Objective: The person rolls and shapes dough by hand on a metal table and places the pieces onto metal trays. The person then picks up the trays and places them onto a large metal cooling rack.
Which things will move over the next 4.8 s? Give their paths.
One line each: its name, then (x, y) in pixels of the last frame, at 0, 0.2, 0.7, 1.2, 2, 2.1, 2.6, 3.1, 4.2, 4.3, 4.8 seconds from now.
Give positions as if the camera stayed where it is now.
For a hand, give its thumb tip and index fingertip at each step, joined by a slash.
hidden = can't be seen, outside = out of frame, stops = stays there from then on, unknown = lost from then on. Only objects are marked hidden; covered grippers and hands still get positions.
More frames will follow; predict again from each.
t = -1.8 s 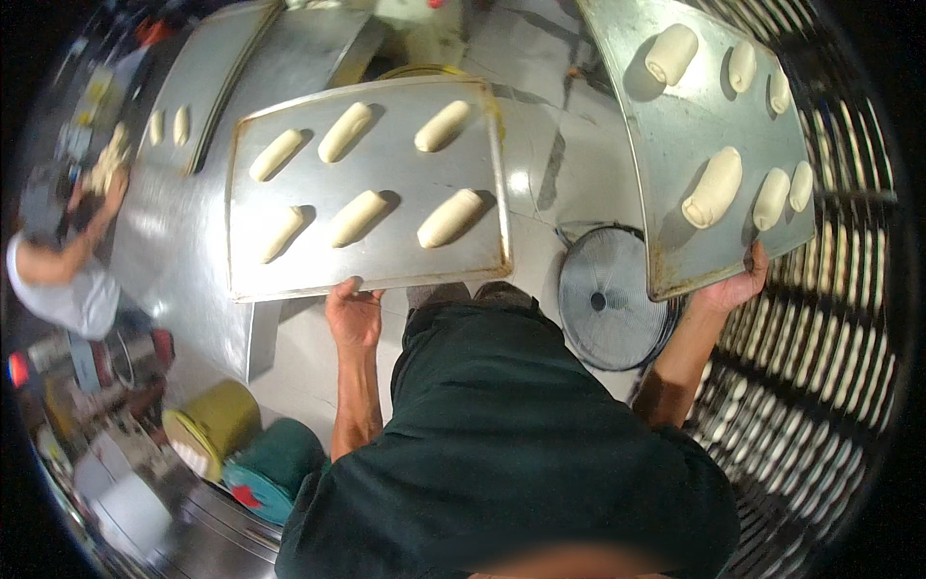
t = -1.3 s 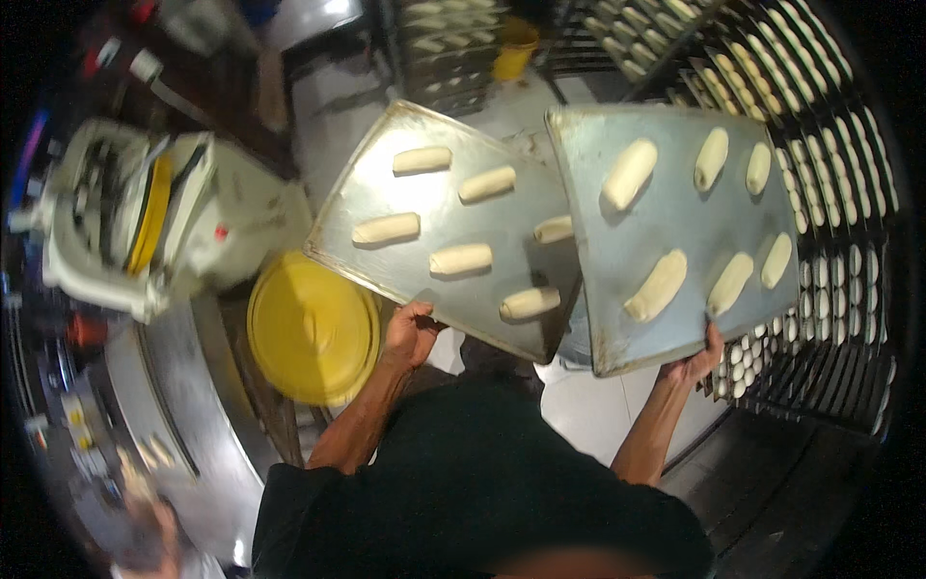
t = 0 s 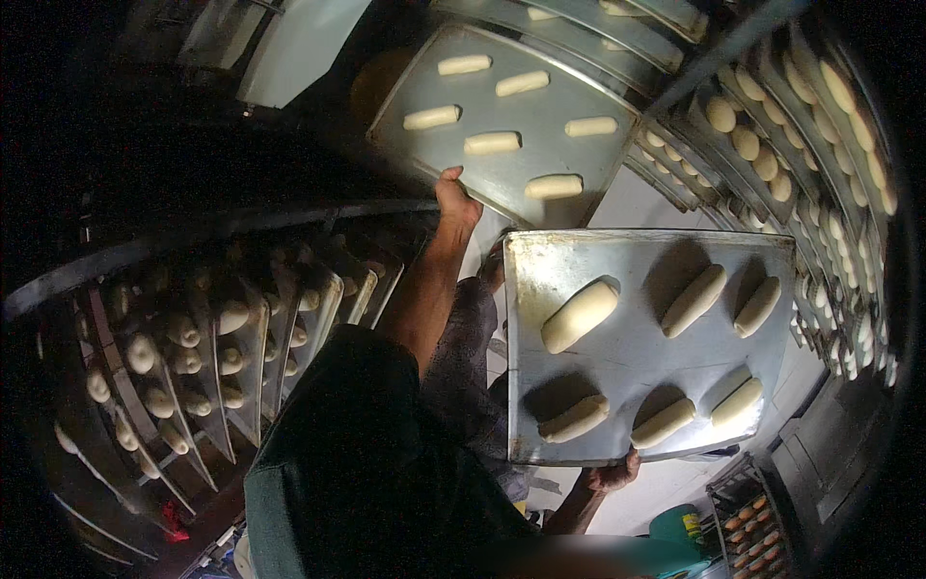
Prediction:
metal baking tray with dough rolls: (503, 123) (504, 112) (520, 95) (534, 95) (544, 79) (544, 72) (549, 61) (549, 61) hidden hidden hidden
metal baking tray with dough rolls: (648, 347) (629, 336) (633, 324) (625, 329) (621, 321) (618, 322) (602, 302) (539, 234) (521, 112) (532, 110) (549, 80)
left hand: (457, 164)/(469, 155) (452, 150)/(465, 139) (477, 132)/(484, 123) (485, 120)/(487, 115) (492, 86)/(498, 77) (494, 77)/(502, 69) (528, 60)/(537, 66) (490, 148)/(481, 154) (525, 58)/(517, 44) (532, 72)/(525, 55) (505, 141)/(492, 118)
right hand: (632, 458)/(632, 428) (625, 441)/(622, 415) (616, 439)/(615, 411) (615, 451)/(609, 422) (602, 465)/(606, 432) (599, 462)/(604, 431) (592, 437)/(580, 411) (535, 329)/(532, 320) (475, 169)/(469, 162) (492, 156)/(483, 152) (525, 102)/(537, 94)

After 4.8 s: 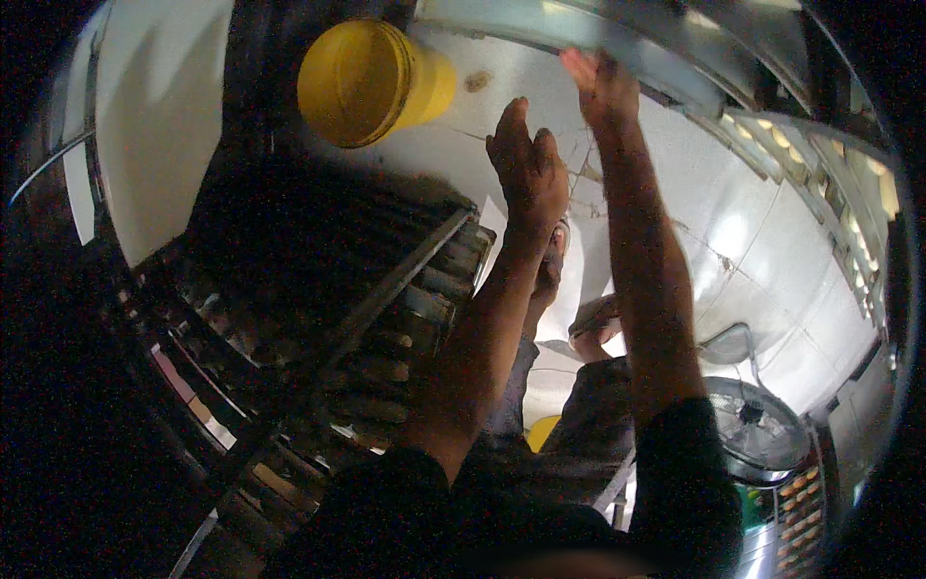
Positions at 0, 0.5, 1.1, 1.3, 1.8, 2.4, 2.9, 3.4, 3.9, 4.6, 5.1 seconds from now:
metal baking tray with dough rolls: (593, 36) (592, 8) hidden hidden hidden hidden hidden hidden hidden hidden hidden
left hand: (543, 134)/(520, 102) (591, 267)/(587, 249) (530, 425)/(546, 377) (534, 436)/(552, 386) (606, 533)/(614, 515) (690, 514)/(694, 498) (679, 548)/(683, 540) outside outside (510, 578)/(503, 578) outside
right hand: (563, 65)/(579, 51) (610, 287)/(619, 270) (529, 426)/(537, 415) (546, 460)/(549, 446) (596, 540)/(601, 531) (541, 570)/(530, 572) (539, 568)/(520, 571) (562, 577)/outside outside outside outside

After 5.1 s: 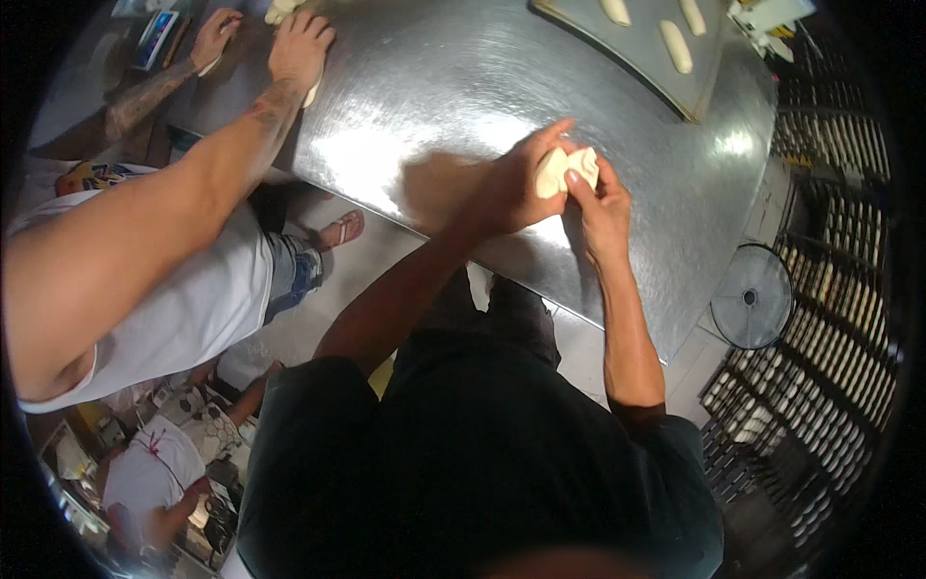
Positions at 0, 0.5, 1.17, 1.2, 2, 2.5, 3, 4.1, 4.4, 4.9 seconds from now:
piece of dough: (551, 172) (578, 187) (480, 143) (478, 150) (465, 174) (474, 176) (471, 186) (473, 151) (469, 164) (468, 162)
piece of dough: (582, 166) (647, 205) (647, 198) (648, 206) (649, 253) (645, 261) (651, 268) (649, 254) (652, 238) (648, 247)
left hand: (566, 195)/(570, 131) (562, 200)/(577, 178) (508, 122)/(476, 73) (505, 123)/(474, 75) (525, 164)/(524, 124) (535, 174)/(532, 123) (529, 193)/(527, 130) (515, 143)/(499, 131) (503, 174)/(484, 159) (499, 176)/(483, 158)
right hand: (567, 173)/(578, 148) (623, 202)/(631, 176) (625, 173)/(661, 151) (622, 172)/(659, 150) (633, 183)/(653, 174) (625, 202)/(648, 175) (618, 232)/(644, 200) (635, 201)/(647, 210) (633, 219)/(646, 228) (626, 232)/(642, 236)

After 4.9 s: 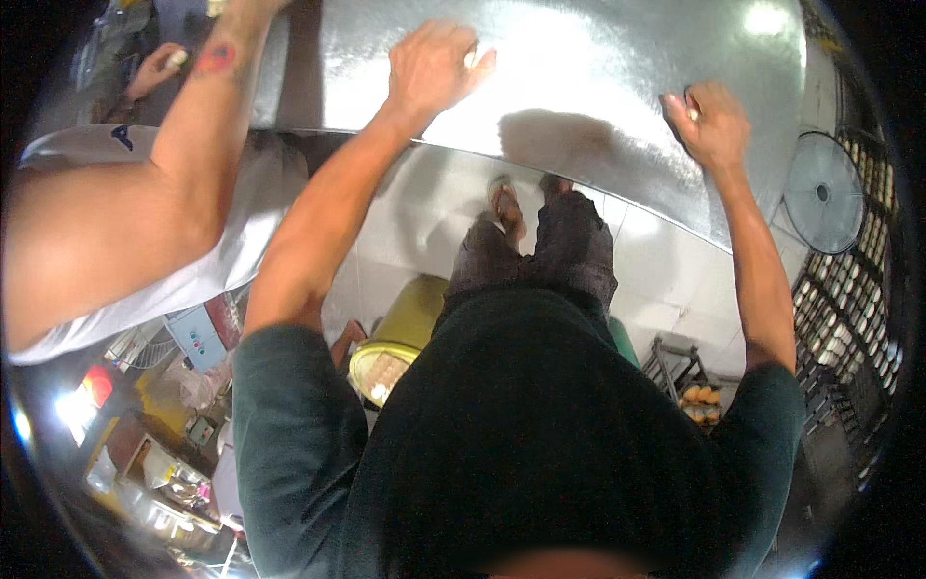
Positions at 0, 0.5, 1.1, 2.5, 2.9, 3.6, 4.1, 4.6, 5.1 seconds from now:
piece of dough: (451, 59) (457, 58) (459, 59) (469, 119) (478, 76) (480, 30) stops
piece of dough: (700, 113) (706, 111) (707, 113) (703, 169) (717, 130) (702, 109) stops
left hand: (492, 64)/(466, 50) (497, 65)/(465, 55) (495, 59)/(471, 52) (517, 110)/(480, 56) (537, 98)/(503, 37) outside outside outside/(673, 9) (746, 34)/(748, 46)
right hand: (669, 97)/(690, 102) (674, 96)/(695, 102) (665, 101)/(691, 107) (646, 143)/(680, 100) (644, 141)/(671, 91) outside outside (798, 93)/(792, 90) (807, 130)/(803, 128)

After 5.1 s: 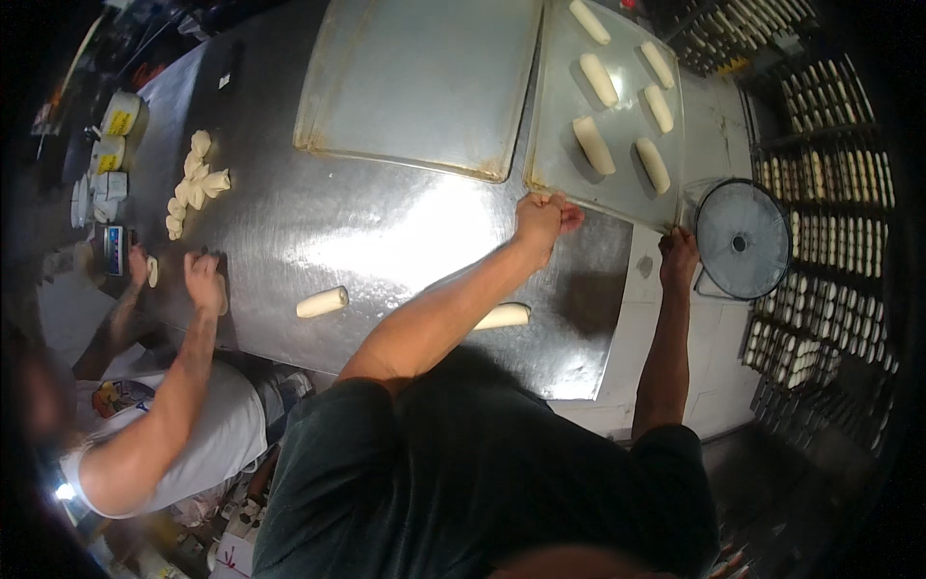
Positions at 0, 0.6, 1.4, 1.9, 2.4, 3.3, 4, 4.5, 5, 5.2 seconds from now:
metal baking tray with dough rolls: (611, 113) (610, 106) (587, 92) stops
piece of dough: (321, 303) (321, 303) (321, 303) hidden hidden (325, 287) (401, 100) stops
piece of dough: (502, 316) (502, 316) (502, 316) (502, 316) (502, 316) (319, 105) stops
piece of dough: (216, 182) (216, 182) (216, 182) (216, 182) (216, 182) (216, 182) (216, 182) (201, 191) (246, 242) (268, 265)
shaped dough roll: (593, 145) (593, 145) (558, 131) (556, 121) stops
shaped dough roll: (653, 165) (653, 165) (631, 135) (633, 145) stops
shaped dough roll: (598, 80) (598, 80) (598, 80) (582, 63) (556, 56) stops
shaped dough roll: (657, 107) (657, 107) (657, 107) (645, 68) (635, 88) stops
left hand: (560, 190)/(566, 201) (505, 84)/(510, 70) (542, 139)/(568, 129) (567, 69)/(589, 64) (428, 201)/(440, 163) (318, 293)/(305, 272) (307, 245)/(280, 228) (208, 194)/(182, 187) (231, 212)/(221, 207) (281, 273)/(267, 267)
right hand: (672, 226)/(670, 224) (684, 222)/(682, 210) (622, 158)/(641, 140) (635, 86)/(650, 76) (528, 287)/(528, 232) (323, 122)/(337, 88) (412, 198)/(437, 158) (439, 270)/(443, 235) (454, 264)/(454, 234) (336, 257)/(314, 231)

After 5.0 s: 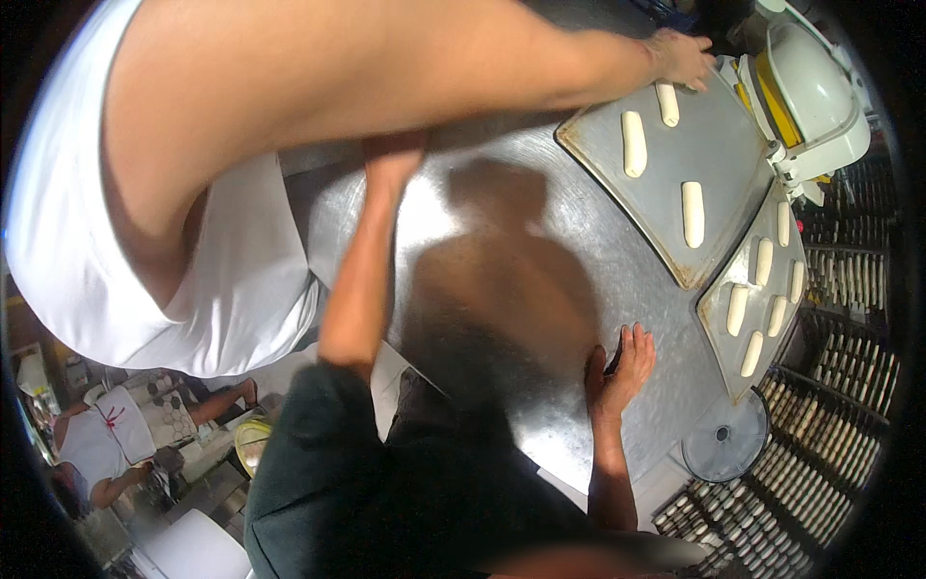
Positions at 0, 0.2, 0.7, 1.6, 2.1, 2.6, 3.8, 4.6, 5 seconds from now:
piece of dough: (425, 169) (432, 214) (414, 221) (508, 295) (502, 318) (486, 337) (502, 301) (508, 312) (490, 328)
piece of dough: (386, 64) (386, 64) (390, 85) (640, 438) (608, 513) (619, 502) (640, 463) (633, 476) (625, 500)
left hand: (420, 119)/(410, 103) (434, 231)/(421, 211) (468, 226)/(438, 185) (536, 273)/(526, 221) (487, 321)/(504, 288) (533, 310)/(561, 302) (561, 290)/(566, 274) (533, 317)/(525, 298) (511, 343)/(502, 322)
right hand: (603, 350)/(625, 330) (519, 269)/(528, 233) (433, 88)/(445, 77) (605, 326)/(646, 302) (614, 404)/(626, 375) (593, 356)/(626, 329) (641, 339)/(658, 325) (630, 371)/(640, 373) (613, 397)/(629, 390)

